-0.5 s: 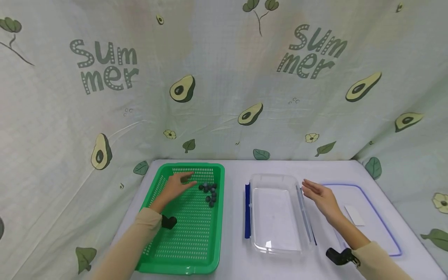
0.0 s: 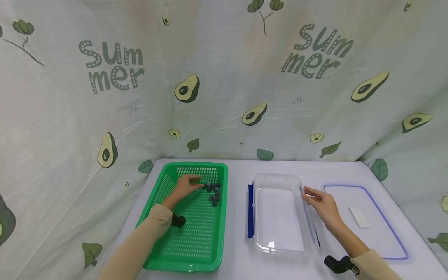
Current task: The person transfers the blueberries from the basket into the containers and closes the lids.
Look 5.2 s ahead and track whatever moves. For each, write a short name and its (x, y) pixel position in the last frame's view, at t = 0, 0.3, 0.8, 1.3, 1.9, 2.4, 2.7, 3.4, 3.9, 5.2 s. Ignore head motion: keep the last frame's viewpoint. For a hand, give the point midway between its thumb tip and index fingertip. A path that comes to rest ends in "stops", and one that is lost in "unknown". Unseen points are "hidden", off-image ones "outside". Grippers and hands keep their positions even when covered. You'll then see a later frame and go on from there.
blueberry: (204, 187) (204, 187) (206, 186) (206, 185) (199, 174) (211, 169) (228, 171) (249, 172) (257, 171) (291, 229)
left hand: (202, 184) (204, 185) (205, 187) (205, 186) (198, 175) (210, 171) (226, 173) (248, 174) (256, 174) (275, 187)

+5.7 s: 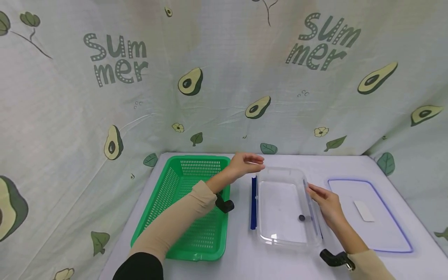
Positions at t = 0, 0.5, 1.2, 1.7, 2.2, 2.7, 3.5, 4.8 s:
blueberry: (215, 191) (215, 191) (215, 191) (215, 191) (215, 191) (214, 190) (215, 185) (226, 166)
left hand: (266, 165) (241, 155) (220, 169) (216, 182) (213, 188) (214, 191) (216, 188) (226, 169)

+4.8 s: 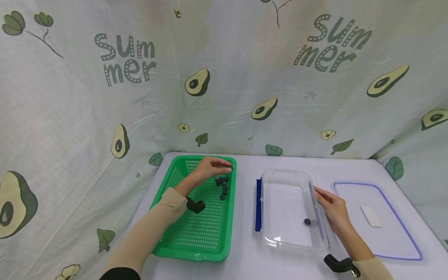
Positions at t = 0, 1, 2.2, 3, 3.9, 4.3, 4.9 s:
blueberry: (232, 167) (259, 172) (284, 185) (291, 204) stops
left hand: (232, 170) (261, 174) (287, 187) (280, 179) (241, 170) (232, 178) (226, 189)

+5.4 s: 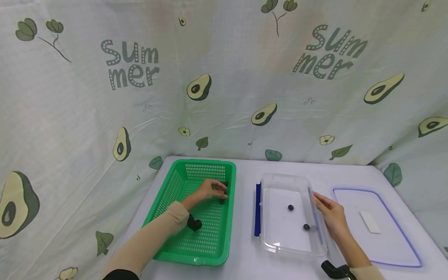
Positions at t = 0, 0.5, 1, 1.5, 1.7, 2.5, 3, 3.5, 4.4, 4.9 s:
blueberry: (224, 196) (224, 196) (223, 199) (222, 200) (222, 200) (223, 191) (224, 180) (236, 176) (272, 178) (288, 189)
left hand: (226, 196) (224, 201) (223, 203) (223, 205) (223, 205) (222, 195) (224, 183) (236, 178) (271, 181) (286, 193)

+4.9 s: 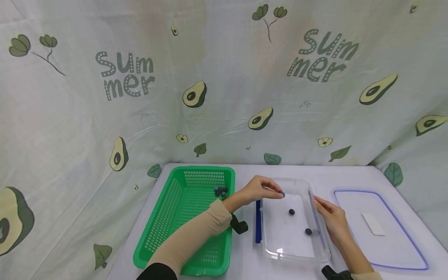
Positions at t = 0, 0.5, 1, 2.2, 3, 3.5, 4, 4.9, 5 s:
blueberry: (283, 194) (294, 205) stops
blueberry: (221, 206) (221, 206) (221, 206) (221, 206) (221, 206) (221, 206) (221, 204) (224, 195) (223, 190)
left hand: (284, 197) (289, 201) (288, 199) (241, 170) (223, 190) (222, 201) (223, 206) (224, 198) (223, 194)

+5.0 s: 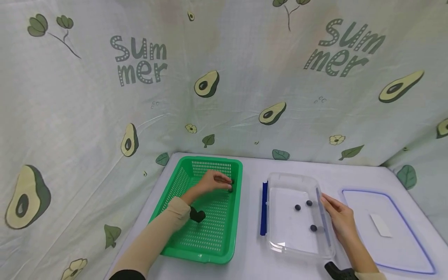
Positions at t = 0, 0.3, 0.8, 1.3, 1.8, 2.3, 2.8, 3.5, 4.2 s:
blueberry: (231, 184) (230, 174) (244, 171) (264, 169) (280, 173) (288, 179) (295, 187) (289, 207) (289, 207)
left hand: (231, 187) (231, 177) (244, 173) (264, 170) (280, 174) (290, 180) (297, 189) (297, 192) (274, 170)

